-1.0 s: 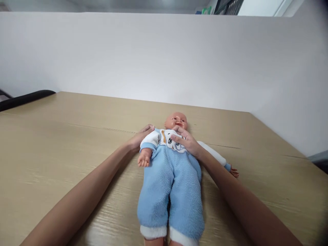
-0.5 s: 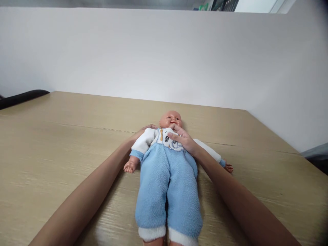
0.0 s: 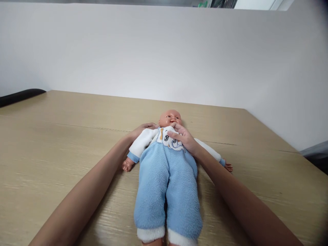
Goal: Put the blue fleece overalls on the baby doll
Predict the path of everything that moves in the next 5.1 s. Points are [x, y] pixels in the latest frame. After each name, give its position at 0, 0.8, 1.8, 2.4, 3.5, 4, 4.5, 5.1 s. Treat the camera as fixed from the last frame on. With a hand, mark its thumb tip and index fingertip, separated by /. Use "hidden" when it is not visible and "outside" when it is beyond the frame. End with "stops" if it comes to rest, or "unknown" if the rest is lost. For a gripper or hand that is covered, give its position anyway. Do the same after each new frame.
left hand: [154, 121]/[155, 123] [156, 134]/[157, 133] [198, 146]/[197, 144] [195, 148]/[196, 146] [189, 134]/[182, 136] [184, 133]/[185, 131] [181, 134]/[184, 132] [187, 135]/[184, 133]
right hand: [167, 133]/[170, 131] [175, 134]/[179, 140] [218, 151]/[223, 140] [199, 146]/[190, 143] unknown

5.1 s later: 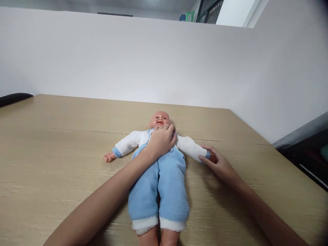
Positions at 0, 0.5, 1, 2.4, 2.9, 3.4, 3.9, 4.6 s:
baby doll in blue fleece overalls: [159, 162] [159, 161] [160, 166] [160, 164] [160, 164] [159, 165] [157, 165] [151, 162]
left hand: [176, 134]/[173, 132] [168, 130]/[167, 127] [176, 150]/[174, 147] [181, 147]/[175, 144] [182, 146]/[176, 141] [190, 157]/[191, 140] [184, 140]/[183, 134] [147, 116]/[152, 120]
right hand: [199, 156]/[199, 148] [200, 158]/[196, 151] [181, 147]/[181, 157] [182, 156]/[180, 155] [197, 151]/[196, 143] [200, 156]/[203, 145] [194, 157]/[192, 145] [178, 165]/[175, 157]

